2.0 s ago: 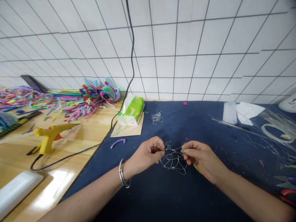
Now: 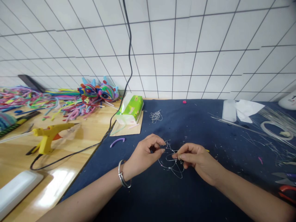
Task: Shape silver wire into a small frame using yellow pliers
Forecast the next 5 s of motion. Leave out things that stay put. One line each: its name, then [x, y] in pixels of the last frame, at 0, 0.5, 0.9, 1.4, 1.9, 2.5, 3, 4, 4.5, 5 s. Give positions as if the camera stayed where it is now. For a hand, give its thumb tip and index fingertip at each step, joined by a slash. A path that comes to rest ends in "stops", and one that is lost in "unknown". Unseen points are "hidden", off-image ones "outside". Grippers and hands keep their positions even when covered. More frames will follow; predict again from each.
silver wire frame: [168, 160] [170, 161] [171, 160] [174, 157] [173, 156] [172, 157] [173, 158] [172, 157] [173, 159] [169, 163]
left hand: [162, 150]/[164, 146] [165, 150]/[166, 147] [166, 151]/[167, 147] [161, 150]/[164, 146] [164, 153]/[167, 152] [166, 150]/[164, 150] [168, 154]/[169, 148] [165, 152]/[163, 155] [166, 157]/[163, 160] [166, 160]/[163, 160]
right hand: [180, 155]/[179, 155] [182, 154]/[182, 154] [183, 154]/[183, 154] [186, 152]/[187, 151] [187, 151]/[187, 152] [185, 152]/[185, 152] [185, 152]/[185, 152] [183, 152]/[182, 151] [184, 149]/[182, 146] [180, 160]/[179, 160]

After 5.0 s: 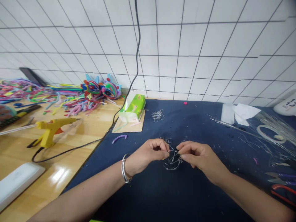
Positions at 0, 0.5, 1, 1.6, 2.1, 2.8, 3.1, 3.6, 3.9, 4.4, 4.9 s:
silver wire frame: [172, 158] [172, 167] [171, 168] [172, 168] [173, 163] stops
left hand: [169, 156]/[166, 156] [170, 160]/[167, 160] [170, 160]/[168, 158] [170, 161]/[171, 155] [170, 159]/[172, 154] [170, 155]/[173, 150] [170, 157]/[173, 151] [167, 149]/[173, 149] [169, 155]/[175, 151] stops
right hand: [182, 156]/[181, 156] [180, 167]/[179, 165] [180, 167]/[178, 165] [180, 166]/[178, 165] [181, 163]/[179, 161] [182, 159]/[180, 157] stops

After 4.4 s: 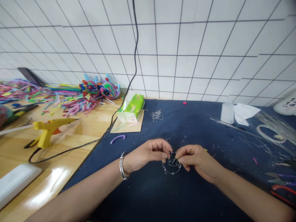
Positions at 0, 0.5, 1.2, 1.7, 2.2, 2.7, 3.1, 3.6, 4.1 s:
silver wire frame: [172, 162] [172, 162] [172, 162] [171, 164] [173, 163] [172, 168] [169, 169] [171, 170] [173, 172]
left hand: [168, 157]/[172, 152] [168, 156]/[171, 152] [168, 160]/[171, 154] [170, 159]/[168, 155] [171, 160]/[167, 157] [172, 162]/[167, 159] [170, 163]/[165, 159] [170, 164]/[167, 159] [170, 165]/[170, 161]
right hand: [179, 161]/[178, 159] [180, 160]/[178, 158] [180, 160]/[178, 158] [179, 161]/[177, 159] [180, 155]/[179, 155] [180, 158]/[171, 154] [176, 157]/[168, 155] [177, 159]/[169, 157] [176, 155]/[170, 157]

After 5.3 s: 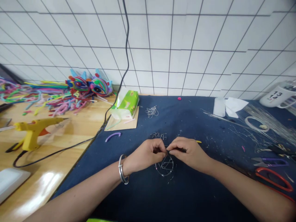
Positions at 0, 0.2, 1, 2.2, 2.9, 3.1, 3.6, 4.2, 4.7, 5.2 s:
silver wire frame: [165, 164] [165, 166] [165, 163] [165, 161] [164, 149] [164, 147] [166, 150] [166, 154] stops
yellow-handled pliers: [198, 142] [198, 142] [198, 142] [198, 142] [184, 148] [184, 142] [187, 147] [185, 150] stops
left hand: [165, 154]/[165, 155] [165, 155]/[165, 155] [166, 153]/[165, 154] [164, 152]/[164, 153] [159, 144]/[159, 144] [159, 142]/[159, 142] [162, 145]/[163, 147] [163, 148]/[163, 150] stops
right hand: [172, 151]/[168, 152] [172, 151]/[168, 153] [174, 149]/[170, 146] [174, 149]/[173, 149] [188, 152]/[184, 140] [189, 146]/[185, 140] [187, 152]/[187, 145] [186, 155]/[185, 145] [185, 156]/[184, 146] [184, 156]/[183, 148]

